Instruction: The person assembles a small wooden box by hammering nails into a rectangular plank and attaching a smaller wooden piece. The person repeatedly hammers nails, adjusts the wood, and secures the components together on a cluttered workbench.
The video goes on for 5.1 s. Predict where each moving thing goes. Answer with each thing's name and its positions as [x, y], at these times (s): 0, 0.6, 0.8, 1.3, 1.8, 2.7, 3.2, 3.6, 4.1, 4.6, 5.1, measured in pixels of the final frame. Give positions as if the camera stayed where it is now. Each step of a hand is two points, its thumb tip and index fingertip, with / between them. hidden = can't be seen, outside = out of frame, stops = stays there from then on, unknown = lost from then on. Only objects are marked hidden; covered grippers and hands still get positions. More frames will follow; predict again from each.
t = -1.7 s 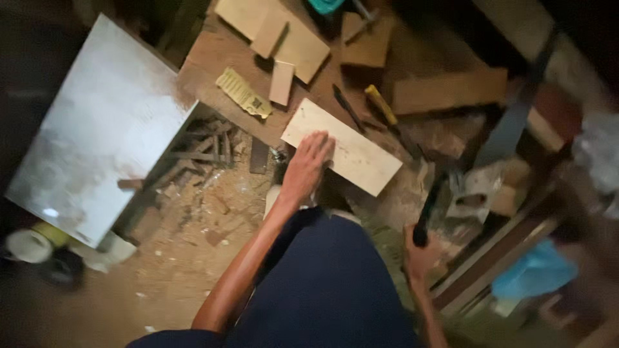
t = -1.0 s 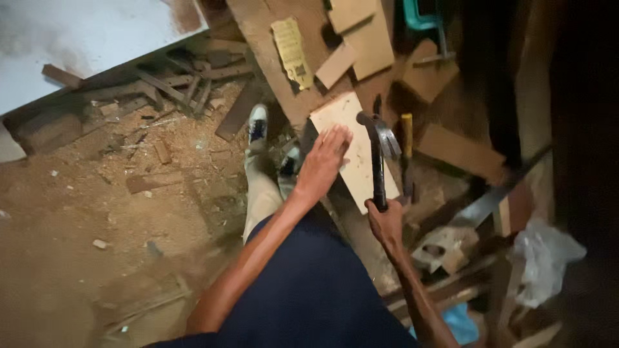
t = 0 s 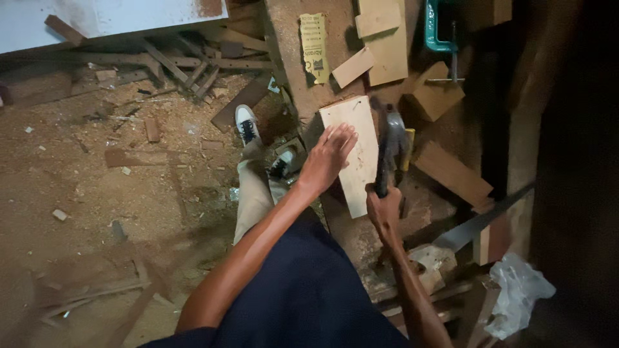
black claw hammer: [387, 150] [387, 146] [391, 153] [373, 143] [388, 142] [401, 149] [390, 147] [405, 150] [387, 147] [367, 138] [368, 138]
left hand: [345, 165]/[354, 134] [342, 166]/[351, 137] [341, 167]/[351, 137] [343, 165]/[352, 134] [340, 165]/[351, 135] [339, 160]/[348, 130] [339, 159]/[348, 129] [339, 160]/[350, 130] [340, 159]/[348, 129] [339, 160]/[348, 130] [336, 150]/[349, 128]
right hand: [368, 185]/[373, 199] [372, 184]/[378, 198] [372, 186]/[379, 200] [365, 181]/[376, 193] [370, 181]/[376, 192] [366, 181]/[366, 194] [366, 181]/[371, 193] [373, 178]/[375, 192] [369, 177]/[375, 186] [365, 176]/[375, 189] [363, 178]/[374, 193]

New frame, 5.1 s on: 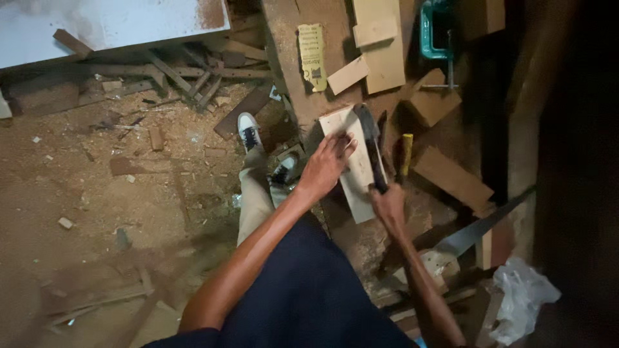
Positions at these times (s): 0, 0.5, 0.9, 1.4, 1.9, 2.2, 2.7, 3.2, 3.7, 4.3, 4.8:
light wooden plank with end piece: [354, 162] [354, 162] [354, 162] [354, 162] [363, 151] [324, 163] [345, 235] [274, 144] [266, 139] [284, 155] [301, 173]
black claw hammer: [373, 148] [371, 144] [392, 148] [424, 171] [436, 181] [406, 170] [378, 173] [370, 176] stops
small light wooden block: hidden hidden hidden hidden [461, 240] [461, 240] [461, 240] [419, 227] [428, 247] [456, 280] [491, 289]
left hand: [342, 160]/[355, 140] [338, 162]/[352, 139] [345, 170]/[352, 141] [342, 162]/[324, 144] [329, 136]/[334, 130] [322, 128]/[336, 129] [316, 175]/[323, 151] [280, 98]/[288, 121] [271, 116]/[280, 125] [283, 137]/[280, 145] [278, 145]/[292, 147]
right hand: [369, 187]/[380, 201] [366, 185]/[376, 195] [373, 182]/[381, 199] [412, 205]/[417, 209] [422, 209]/[422, 229] [410, 208]/[420, 210] [366, 197]/[381, 195] [356, 193]/[367, 193] [347, 194]/[356, 194] [348, 217]/[351, 202] [374, 231]/[372, 199]

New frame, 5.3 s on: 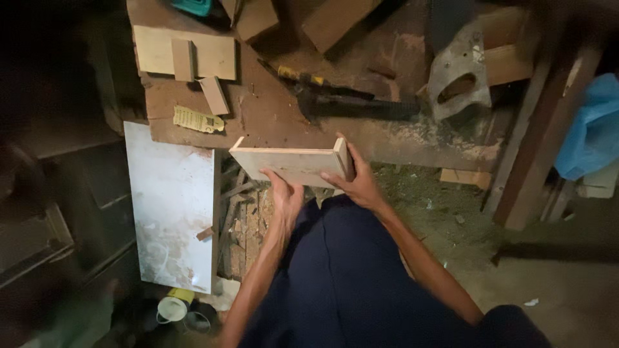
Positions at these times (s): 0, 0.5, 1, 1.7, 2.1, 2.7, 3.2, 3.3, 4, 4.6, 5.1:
light wooden plank with end piece: [288, 165] [290, 164] [294, 158] [294, 137] [295, 139] [306, 130] stops
small light wooden block: [341, 155] [344, 150] [354, 148] [382, 131] [383, 130] [378, 148] hidden hidden hidden hidden hidden
blue plastic bag: [588, 129] [588, 129] [588, 129] [588, 129] [588, 129] [588, 129] [588, 129] [588, 129] [588, 129] outside outside
left hand: [262, 170]/[282, 156] [265, 167]/[290, 156] [280, 158]/[292, 149] [273, 146]/[285, 142] [276, 150]/[283, 142] [285, 145]/[291, 140] [291, 144]/[291, 139] [290, 144]/[290, 140] [387, 167]/[374, 165] [594, 130]/[613, 118] [576, 126]/outside
right hand: [322, 176]/[338, 133] [324, 171]/[336, 132] [331, 167]/[345, 130] [362, 144]/[377, 124] [368, 147]/[376, 132] [361, 158]/[372, 143] [363, 151]/[370, 136] [364, 151]/[371, 136] [461, 156]/[463, 154] [541, 151]/[541, 152] [557, 135]/[555, 128]

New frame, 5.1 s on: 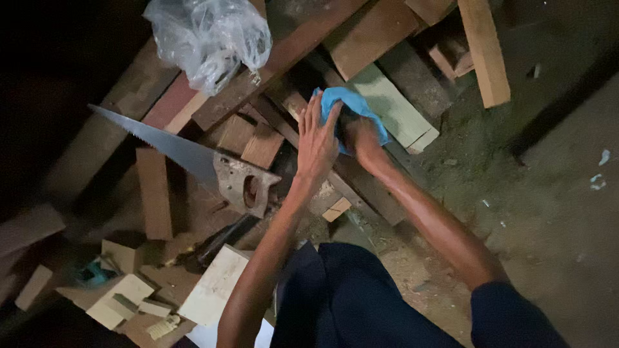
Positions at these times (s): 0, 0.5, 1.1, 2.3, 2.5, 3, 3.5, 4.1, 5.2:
black claw hammer: [222, 240] [222, 240] [222, 240] [195, 239] [186, 230] [173, 288] [182, 291] [184, 290] [221, 307]
blue plastic bag: [352, 114] [345, 103] [311, 177] stops
left hand: [325, 134]/[338, 101] [319, 149]/[319, 122] [267, 262]/[253, 251] outside outside outside outside stops
right hand: [346, 124]/[342, 118] [348, 119]/[350, 118] [288, 233]/[290, 220] [202, 242]/[185, 230] [193, 238]/[178, 221] [191, 313]/[201, 310] [206, 319]/[213, 317] [208, 320]/[214, 318] [224, 334]/[231, 327]

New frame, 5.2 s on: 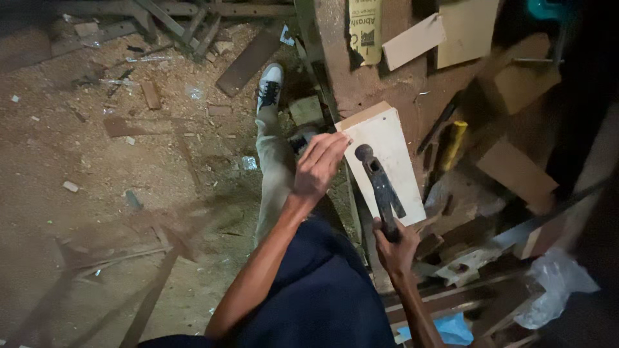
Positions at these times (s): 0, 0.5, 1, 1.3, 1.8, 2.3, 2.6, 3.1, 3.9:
light wooden plank with end piece: [383, 166] [383, 166] [383, 166] [383, 166] [383, 166] [383, 166] [383, 166] [383, 166] [399, 164]
black claw hammer: [381, 191] [376, 185] [385, 190] [385, 191] [390, 187] [389, 191] [388, 190] [474, 168] [453, 166]
small metal nail: [349, 141] [351, 137] [351, 144] [348, 140] [357, 138] [366, 136] [362, 130] hidden hidden
left hand: [343, 148]/[345, 138] [344, 147]/[345, 136] [349, 144]/[345, 137] [345, 142]/[343, 137] [362, 145]/[362, 138] [365, 144]/[359, 140] [362, 141]/[356, 137] [368, 128]/[359, 126] [366, 137]/[357, 134]
right hand: [377, 219]/[383, 228] [374, 216]/[381, 218] [377, 220]/[386, 233] [377, 220]/[385, 233] [379, 217]/[386, 233] [384, 220]/[390, 225] [381, 222]/[388, 227] [465, 194]/[475, 191] [409, 215]/[418, 208]

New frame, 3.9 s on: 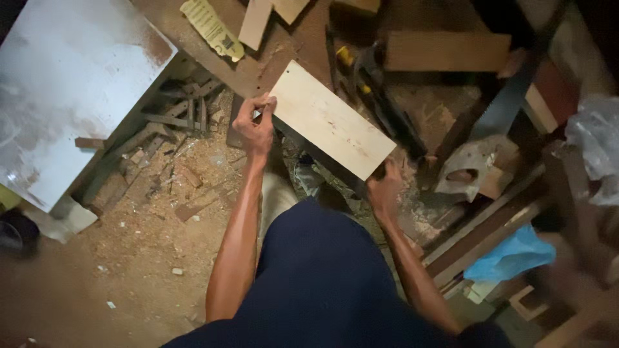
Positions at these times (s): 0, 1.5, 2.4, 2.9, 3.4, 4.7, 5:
black claw hammer: [392, 108] [388, 96] [327, 143] [333, 142] [341, 141] [337, 142] [334, 143]
left hand: [272, 101]/[268, 102] [280, 100]/[274, 100] [282, 112]/[275, 100] [278, 112]/[274, 100] [278, 112]/[274, 101] [283, 112]/[279, 103] [284, 112]/[281, 102]
right hand: [370, 167]/[379, 159] [397, 123]/[417, 108] [339, 177]/[336, 168] [329, 166]/[341, 185] [331, 166]/[344, 184] [330, 167]/[338, 173] [329, 165]/[338, 174]

